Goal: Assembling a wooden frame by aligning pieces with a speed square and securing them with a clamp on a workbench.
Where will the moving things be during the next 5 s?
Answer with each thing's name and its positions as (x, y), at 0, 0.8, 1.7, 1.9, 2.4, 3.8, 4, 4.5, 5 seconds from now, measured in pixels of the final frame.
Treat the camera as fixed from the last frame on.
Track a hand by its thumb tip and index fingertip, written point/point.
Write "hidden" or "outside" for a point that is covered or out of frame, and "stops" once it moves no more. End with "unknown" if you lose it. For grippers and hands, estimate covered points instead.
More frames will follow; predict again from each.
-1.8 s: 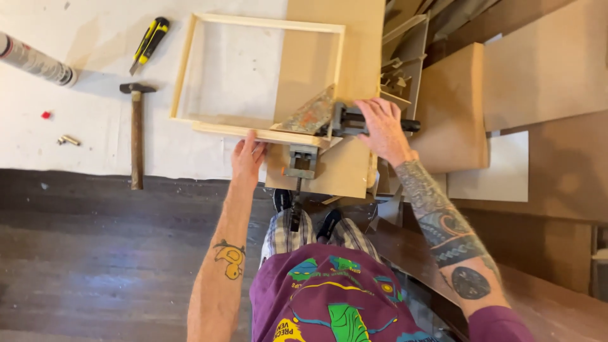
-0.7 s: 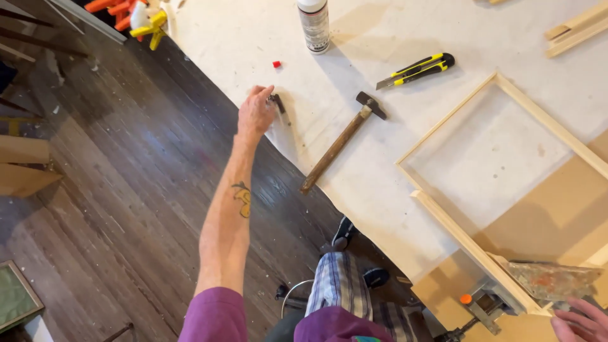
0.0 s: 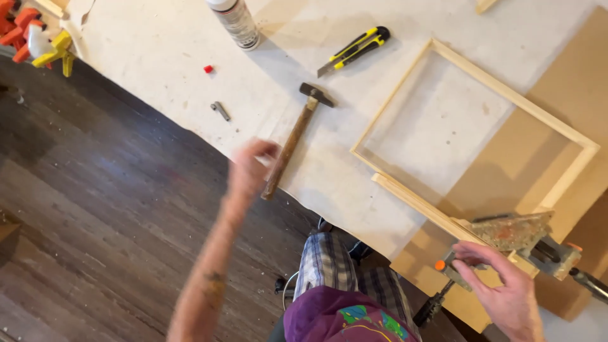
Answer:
small nail: (236, 129) (421, 260) outside outside outside outside outside outside outside
left hand: (271, 157)/(279, 149) (424, 271)/(422, 255) outside outside outside outside outside outside outside
right hand: (455, 271)/(456, 247) (420, 271)/(426, 255) outside outside outside outside outside outside outside

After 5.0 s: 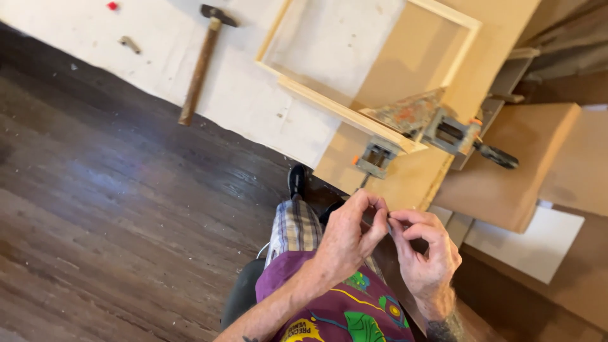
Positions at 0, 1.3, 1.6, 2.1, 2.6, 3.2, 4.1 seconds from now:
wooden-handled hammer: (201, 64) (209, 63) (278, 52) (471, 102) (436, 103) (419, 106) (445, 193)
small nail: (389, 217) hidden hidden (425, 137) (418, 142) (417, 141) hidden
left hand: (384, 212)/(382, 216) (213, 177)/(211, 172) (291, 174)/(292, 167) (420, 142)/(415, 143) (415, 143)/(409, 143) (410, 143)/(408, 142) (410, 139)/(408, 141)
right hand: (391, 220)/(407, 234) (188, 75)/(214, 86) (289, 114)/(295, 102) (427, 143)/(440, 148) (420, 142)/(434, 143) (420, 143)/(428, 140) (439, 224)/(445, 206)

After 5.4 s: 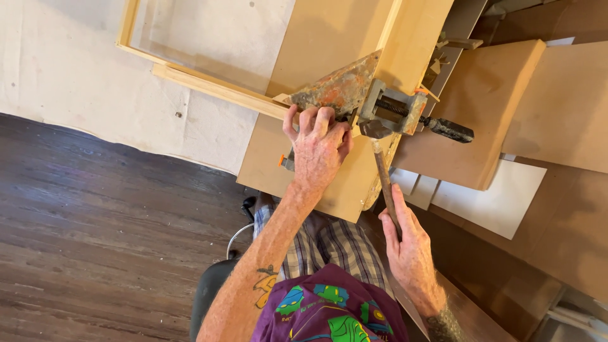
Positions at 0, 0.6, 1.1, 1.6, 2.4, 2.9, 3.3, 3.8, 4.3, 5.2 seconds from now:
wooden-handled hammer: (385, 179) (382, 178) (383, 179) (427, 184) (397, 178) (395, 179) (396, 191) (407, 174) (386, 180) (433, 196)
left hand: (345, 124)/(342, 132) (347, 124)/(342, 132) (345, 127)/(343, 132) (355, 143)/(347, 87) stops
right hand: (386, 219)/(397, 188) (386, 220)/(394, 187) (388, 221)/(396, 188) (415, 245)/(426, 206) (398, 230)/(405, 207) (401, 235)/(406, 210) (413, 250)/(414, 223) (406, 230)/(409, 208) (399, 230)/(400, 217) (429, 251)/(425, 230)

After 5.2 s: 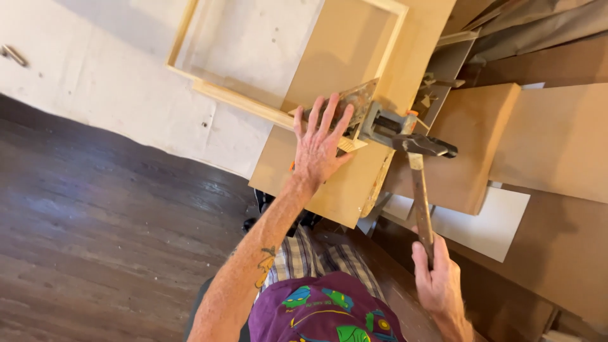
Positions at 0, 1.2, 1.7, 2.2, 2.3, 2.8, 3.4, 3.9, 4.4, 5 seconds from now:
wooden-handled hammer: (420, 195) (137, 102) (147, 117) stops
corner clamp with black handles: (363, 133) (363, 133) (362, 136) (358, 140) (355, 143) (359, 148) (359, 146) stops
left hand: (353, 156)/(350, 105) (155, 127)/(135, 116) (316, 211)/(301, 205) (306, 213)/(300, 225) (302, 214)/(297, 226) (317, 220)/(308, 230) (298, 226)/(303, 233) (296, 224)/(301, 232) (305, 225)/(292, 223) (306, 203)/(287, 192)
right hand: (418, 247)/(414, 230) (402, 200)/(401, 191) (417, 157)/(435, 158) (414, 155)/(426, 162) (413, 159)/(423, 166) (413, 158)/(427, 152) (434, 162)/(442, 150) (443, 155)/(436, 154) (452, 144)/(439, 162) (442, 154)/(451, 145)

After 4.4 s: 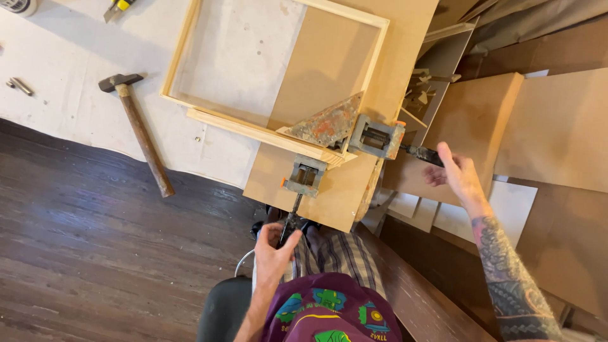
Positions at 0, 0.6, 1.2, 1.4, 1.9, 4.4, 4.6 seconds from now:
rectangular wooden frame: (275, 68) (275, 68) (275, 68) (275, 68) (275, 68) (278, 14) (266, 32)
paint-stained triangular metal plate: (331, 124) (331, 124) (334, 125) (337, 124) (285, 85) (272, 75) (272, 75)
corner clamp with black handles: (341, 152) (341, 153) (344, 149) (344, 149) (331, 136) stops
left hand: (297, 231)/(286, 230) (295, 211)/(275, 201) (327, 146)/(311, 112) (333, 148)/(324, 103) (288, 111)/(271, 71) outside outside
right hand: (440, 144)/(430, 162) (431, 154)/(440, 144) (426, 155)/(438, 143) (426, 155)/(436, 144) (427, 139)/(436, 132) (210, 95)/(210, 99) (196, 98)/(193, 98)

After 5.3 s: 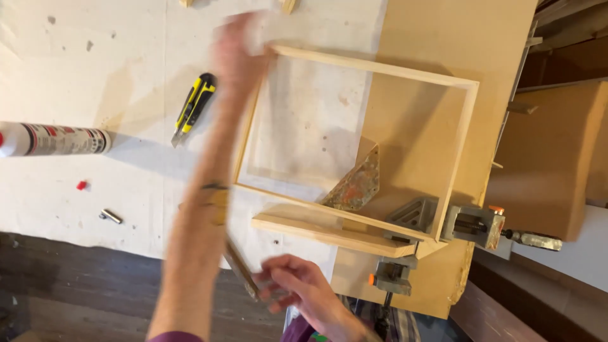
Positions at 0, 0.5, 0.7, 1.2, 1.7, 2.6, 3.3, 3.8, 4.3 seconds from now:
yellow and black utility knife: (194, 106) (327, 203) (452, 327) (496, 300) (464, 296) (454, 302) (453, 309) (525, 319) outside
loose wooden strip: (333, 237) (333, 237) (333, 237) (333, 227) (332, 224) (335, 229) (335, 233) (341, 247) (341, 247)
left hand: (276, 51)/(264, 20) (321, 214)/(327, 194) (451, 339)/(463, 309) (419, 270)/(427, 257) (415, 256)/(414, 241) (417, 259)/(414, 243) (414, 258)/(412, 243) (445, 298)/(434, 270) (380, 309)/(379, 310)
right hand: (276, 270)/(264, 264) (337, 289)/(350, 242) (411, 304)/(421, 276) (461, 275)/(470, 265) (439, 267)/(447, 259) (436, 272)/(440, 263) (437, 282)/(436, 266) (489, 296)/(490, 284) (454, 326)/(452, 310)

